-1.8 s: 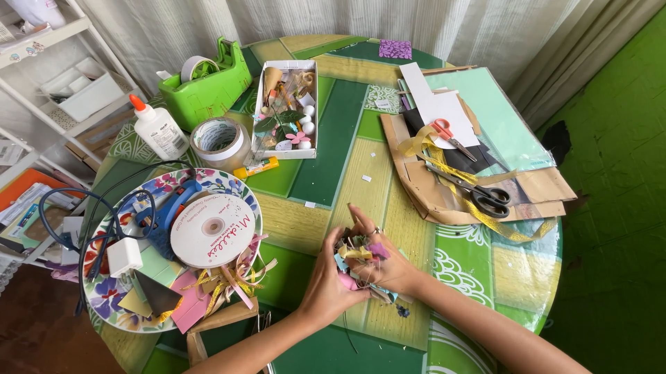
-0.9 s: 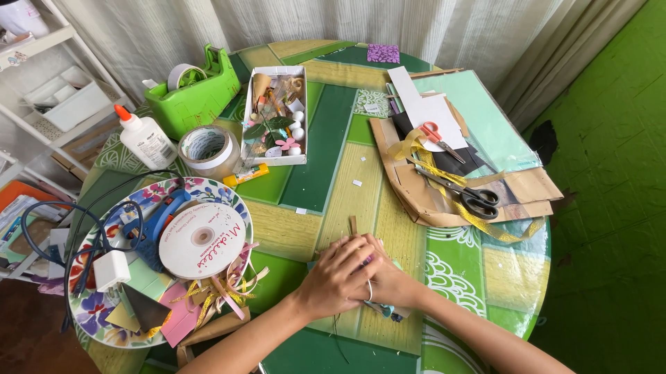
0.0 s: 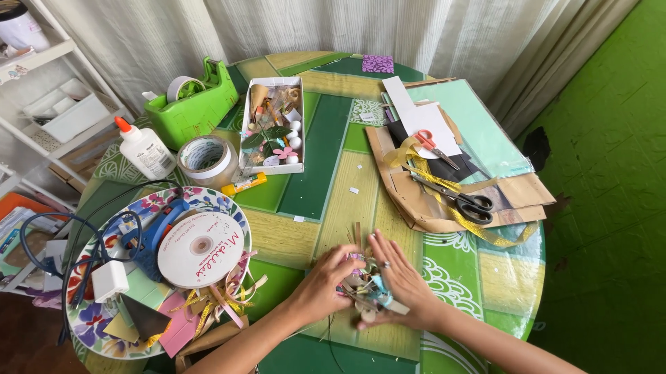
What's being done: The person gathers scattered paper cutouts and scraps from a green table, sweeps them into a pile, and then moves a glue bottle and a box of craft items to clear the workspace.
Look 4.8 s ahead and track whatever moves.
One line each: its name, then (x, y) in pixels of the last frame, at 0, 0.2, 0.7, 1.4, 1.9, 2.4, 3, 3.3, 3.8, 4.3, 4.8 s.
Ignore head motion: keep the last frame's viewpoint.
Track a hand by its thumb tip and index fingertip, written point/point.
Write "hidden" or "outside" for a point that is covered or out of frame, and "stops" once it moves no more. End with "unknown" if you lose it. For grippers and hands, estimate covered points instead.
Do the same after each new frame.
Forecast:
bunch of colorful paper scraps: (366, 285) (361, 278) (361, 269) (330, 284) (316, 294) (363, 238) (406, 231) (409, 231) (416, 231) (433, 223) (432, 224)
tan paper flower cutout: (367, 311) (358, 354) (358, 354) (358, 354) (358, 354) (358, 354) (358, 354) (358, 354) hidden hidden hidden
left hand: (365, 301)/(362, 269) (373, 322)/(354, 240) (368, 285)/(347, 230) (337, 320)/(308, 219) (301, 255)/(311, 251) (306, 328)/(299, 280) (368, 301)/(374, 261) (375, 361)/(393, 268) (381, 344)/(374, 340) (408, 290)/(402, 269) (367, 264)/(362, 262)
right hand: (360, 327)/(373, 240) (356, 323)/(356, 235) (347, 276)/(350, 223) (323, 298)/(311, 270) (319, 304)/(325, 288) (351, 218)/(350, 222) (399, 214)/(411, 198) (401, 214)/(411, 199) (411, 208)/(407, 216) (442, 191)/(437, 199) (435, 195)/(429, 211)

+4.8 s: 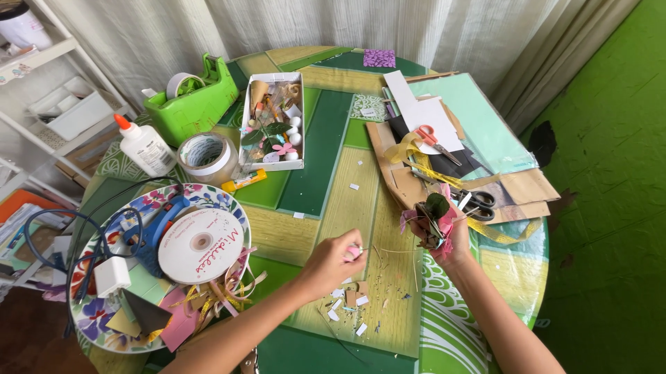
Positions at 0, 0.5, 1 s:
bunch of colorful paper scraps: (432, 221) (426, 225) (404, 242)
left hand: (366, 261)/(361, 259) (359, 301)/(361, 294) (358, 241)/(365, 236)
right hand: (435, 192)/(429, 208) (429, 200)/(422, 210) (395, 212)/(403, 215)

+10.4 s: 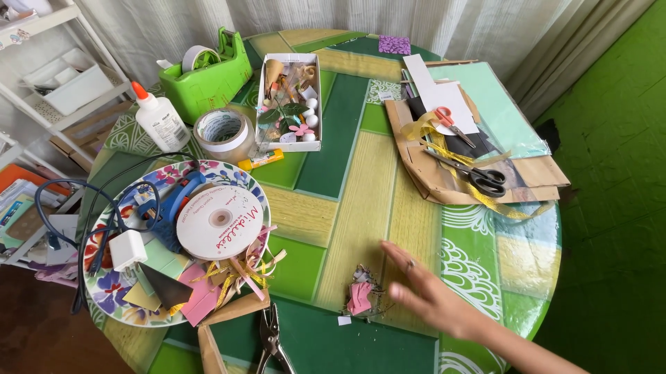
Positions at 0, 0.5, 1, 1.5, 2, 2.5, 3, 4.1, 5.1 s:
bunch of colorful paper scraps: hidden hidden (288, 366) (307, 361) (290, 361) (317, 346) (323, 334) (307, 349) outside
small pile of tiny paper bits: (361, 294) (344, 291) (345, 296) (346, 301) (343, 295) (352, 283) (361, 283) (361, 283) (351, 318)
right hand: (389, 289)/(384, 243) (346, 306)/(326, 233) (317, 323)/(298, 300) (363, 298)/(332, 273) (357, 340)/(329, 304) (361, 272)/(351, 264) (349, 359)/(339, 342) (372, 270)/(359, 232) (361, 329)/(337, 326)

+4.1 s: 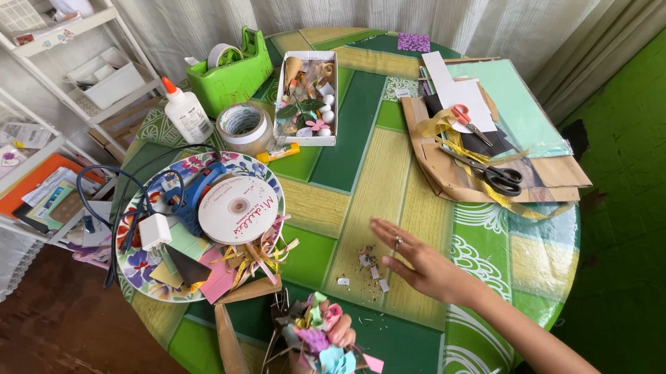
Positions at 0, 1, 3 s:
bunch of colorful paper scraps: (315, 335) (299, 360) (331, 317)
folded brown paper strip: (227, 303) (227, 303) (357, 305)
small pile of tiny paper bits: (370, 270) (357, 305) (372, 313)
left hand: (295, 329)/(324, 322) (300, 351)/(300, 354) (307, 348)/(346, 327)
right hand: (380, 260)/(369, 224) (367, 317)/(344, 313) (365, 338)/(361, 327)

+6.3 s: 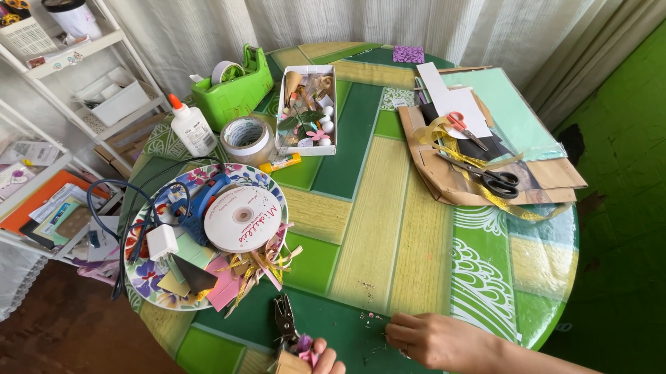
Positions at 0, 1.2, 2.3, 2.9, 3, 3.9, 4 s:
bunch of colorful paper scraps: (302, 352) hidden (284, 343) (284, 344) (284, 342) (291, 340) (291, 341)
folded brown paper strip: (291, 365) (350, 326) (281, 362) (279, 363) (278, 361) (285, 359) (287, 361)
right hand: (391, 351)/(399, 342) (357, 314)/(376, 320) (398, 344)/(360, 312) outside/(367, 328) outside/(349, 366) (374, 287)/(352, 259) (363, 299)/(338, 275)

